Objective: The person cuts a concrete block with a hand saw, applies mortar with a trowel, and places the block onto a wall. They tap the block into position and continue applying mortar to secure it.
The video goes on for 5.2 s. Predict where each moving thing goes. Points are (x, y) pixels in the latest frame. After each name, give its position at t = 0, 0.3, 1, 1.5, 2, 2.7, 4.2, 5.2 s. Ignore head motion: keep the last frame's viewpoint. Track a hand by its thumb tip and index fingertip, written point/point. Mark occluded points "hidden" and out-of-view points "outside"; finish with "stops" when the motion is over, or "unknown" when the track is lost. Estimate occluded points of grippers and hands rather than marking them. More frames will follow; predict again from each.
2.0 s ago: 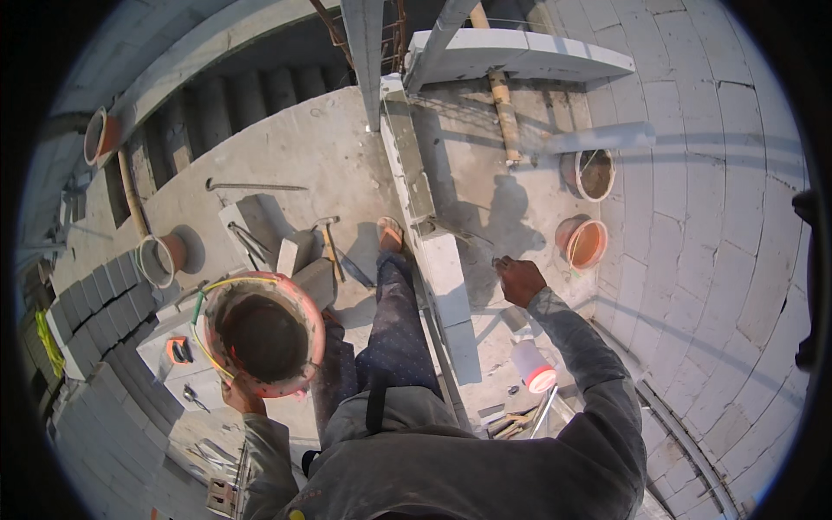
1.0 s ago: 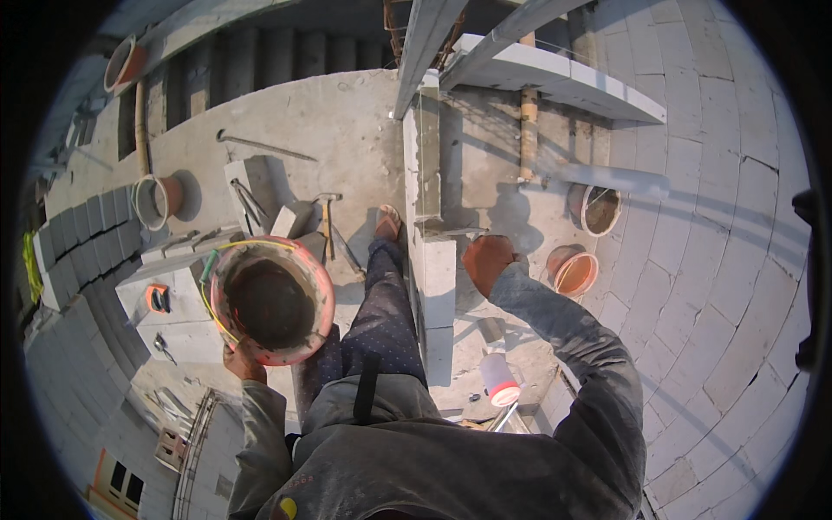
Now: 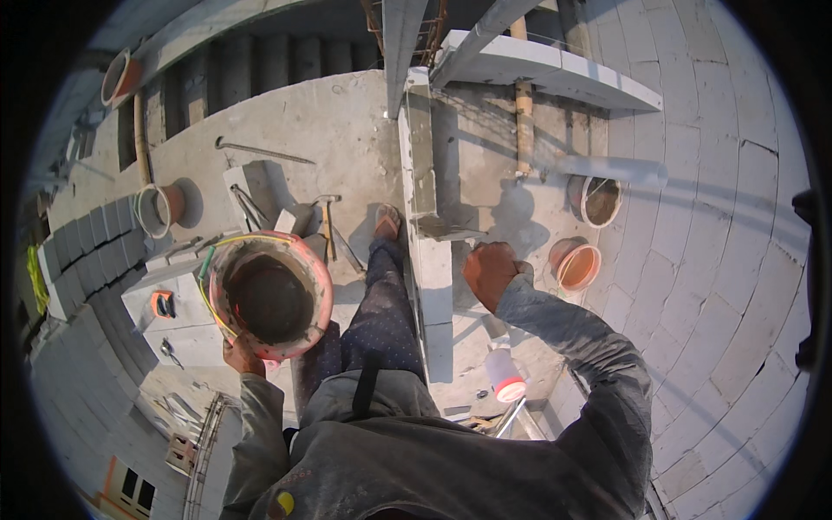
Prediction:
pink mortar bucket: (269, 295) (266, 293) (261, 291) (259, 283) (236, 289) (216, 298) (206, 273) (213, 281)
trowel with wooden handle: (455, 234) (465, 238) (463, 230) (519, 246) (405, 239) (434, 226) (340, 224) (435, 194)
left hand: (239, 331)/(237, 327) (239, 332)/(238, 329) (232, 330)/(229, 325) (234, 326)/(231, 320) (209, 325)/(209, 320) (195, 338)/(191, 327) (193, 318)/(185, 310) (191, 321)/(188, 313)
right hand: (490, 276)/(489, 275) (503, 275)/(501, 266) (480, 267)/(480, 254) (513, 286)/(522, 273) (358, 271)/(376, 269) (373, 230)/(391, 238) (322, 278)/(308, 277) (407, 214)/(396, 210)

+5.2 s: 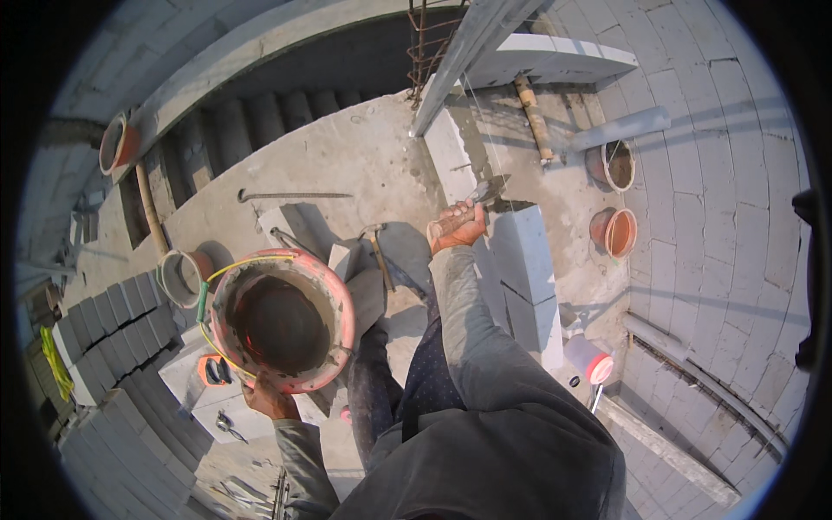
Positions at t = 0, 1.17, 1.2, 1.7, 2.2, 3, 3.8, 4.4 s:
pink mortar bucket: (282, 321) (287, 320) (288, 319) (299, 307) (354, 236) (367, 178) stops
trowel with wooden handle: (481, 196) (571, 233) (574, 230) (566, 242) (390, 242) (374, 184) stops
large grey concrete block: (367, 294) (367, 294) (367, 294) (367, 294) (367, 294) (367, 294) (374, 337) (400, 289)
left hand: (259, 375)/(252, 367) (267, 370)/(261, 364) (267, 370)/(262, 364) (278, 355)/(276, 351) (338, 270)/(336, 272) (371, 264)/(353, 261) (365, 368)/(353, 335) (283, 376)/(277, 344)
right hand: (481, 205)/(469, 203) (564, 277)/(563, 272) (573, 276)/(577, 268) (571, 285)/(576, 280) (394, 265)/(397, 252) (465, 313)/(467, 307) (371, 300)/(372, 312) (400, 318)/(399, 313)

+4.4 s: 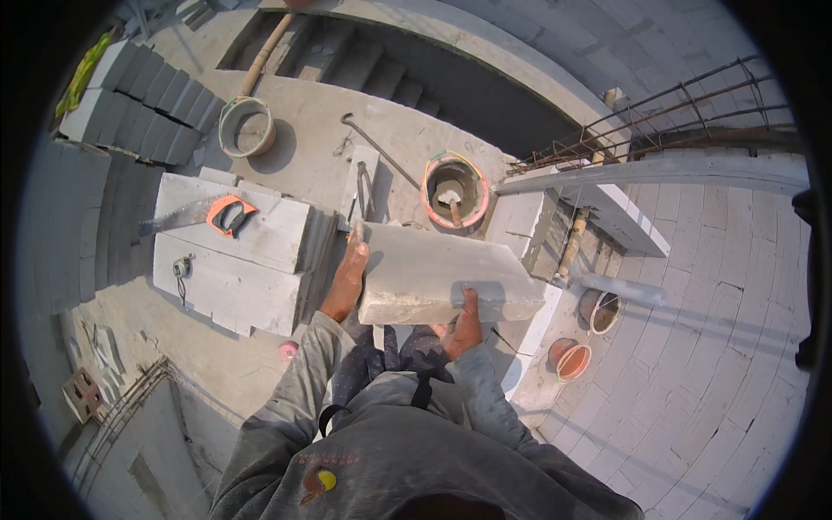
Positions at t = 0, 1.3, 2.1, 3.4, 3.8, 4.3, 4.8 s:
large grey concrete block: (445, 277) (395, 305) (195, 333) (264, 229) (275, 217) (285, 207) (283, 205)
hand saw with orange handle: (214, 216) (214, 216) (214, 216) (258, 158) (323, 201) (351, 223) (337, 217)
left hand: (367, 259)/(361, 236) (324, 372)/(327, 329) (215, 353)/(176, 356) (262, 267)/(239, 231) (271, 252)/(250, 215) (279, 237)/(255, 201) (279, 235)/(256, 198)
right hand: (468, 287)/(451, 288) (453, 308)/(432, 307) (282, 307)/(290, 323) (311, 164)/(317, 151) (363, 241)/(368, 222) (371, 246)/(375, 230) (357, 245)/(364, 230)

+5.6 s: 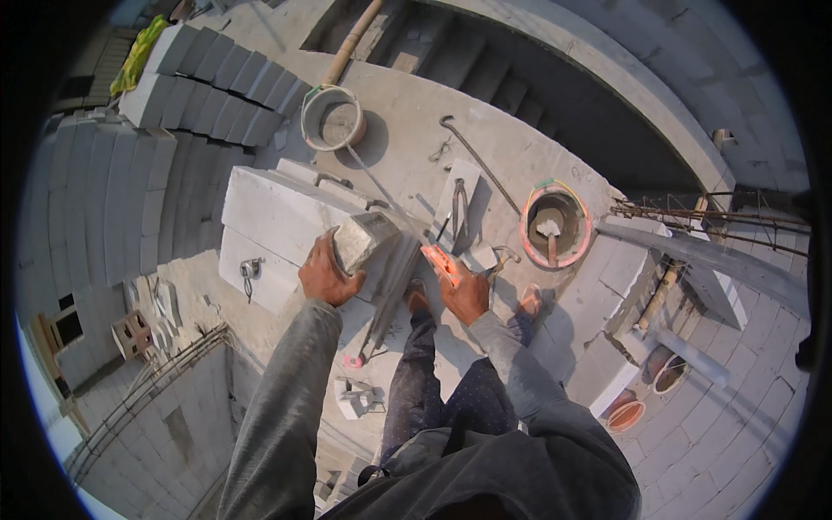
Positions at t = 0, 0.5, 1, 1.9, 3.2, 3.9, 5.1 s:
large grey concrete block: (365, 240) (364, 239) (359, 244) (343, 268) (692, 441) (714, 320) (651, 308)
hand saw with orange handle: (416, 237) (403, 232) (408, 224) (289, 234) stops
left hand: (358, 272)/(332, 228) (359, 273)/(334, 228) (365, 273)/(340, 225) (319, 338)/(292, 308) (692, 300)/(693, 322) (619, 326)/(608, 329) (608, 316)/(597, 316)
right hand: (437, 273)/(448, 257) (427, 271)/(437, 257) (432, 265)/(444, 250) (308, 330)/(289, 304) (659, 452)/(708, 437) (699, 325)/(724, 315) (662, 291)/(683, 290)

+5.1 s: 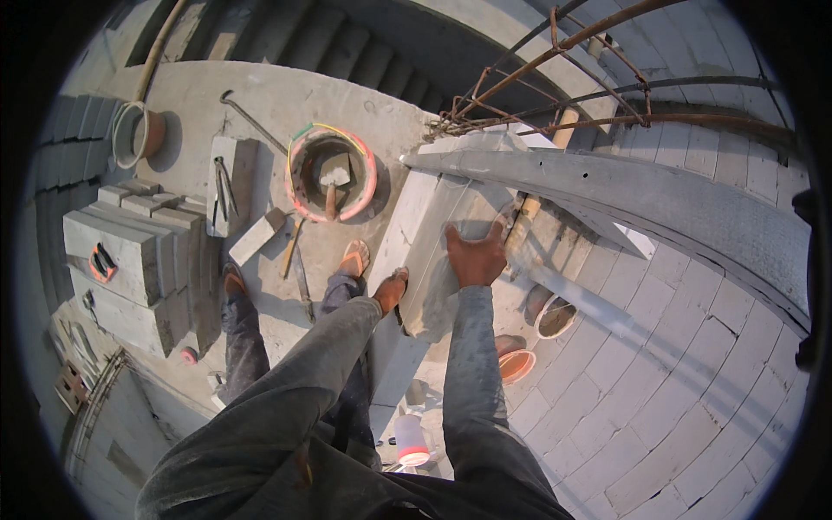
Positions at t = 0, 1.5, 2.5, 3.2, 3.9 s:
large grey concrete block: (449, 253) (451, 239) (456, 219) (456, 234) (451, 240)
left hand: (405, 269)/(401, 270) (404, 266)/(401, 268) (455, 253)/(437, 217) (448, 264)/(422, 245) (398, 271)/(392, 265)
right hand: (452, 230)/(498, 222) (438, 279)/(471, 275) (425, 279)/(450, 272) (461, 286)/(497, 280) (401, 318)/(437, 307)

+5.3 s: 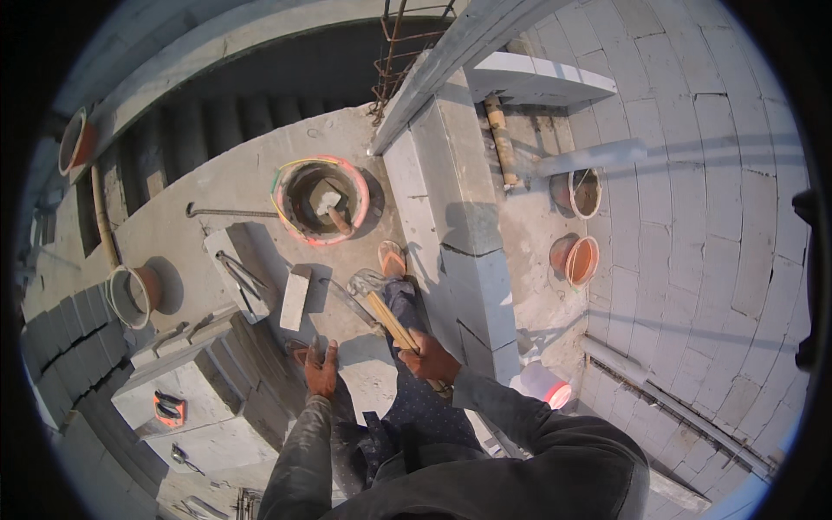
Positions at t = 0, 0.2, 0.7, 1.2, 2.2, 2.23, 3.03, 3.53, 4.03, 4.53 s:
claw hammer with wooden handle: (387, 318) (508, 295) (530, 192) (519, 222) (503, 205) (504, 204) (496, 178) (463, 154) (468, 150) (512, 155)
left hand: (332, 344)/(318, 338) (408, 228)/(384, 228) (461, 225)/(438, 220) (473, 218)/(428, 220) (483, 219)/(453, 223) (482, 218)/(451, 222) (438, 214)/(462, 183) (439, 217)/(449, 190) (443, 219)/(447, 191) (478, 205)/(474, 173)
right hand: (396, 352)/(402, 347) (491, 326)/(494, 318) (515, 226)/(522, 226) (506, 254)/(516, 254) (497, 237)/(506, 241) (498, 237)/(507, 241) (490, 183)/(488, 180) (457, 164)/(454, 162) (466, 167)/(465, 156) (500, 189)/(504, 183)

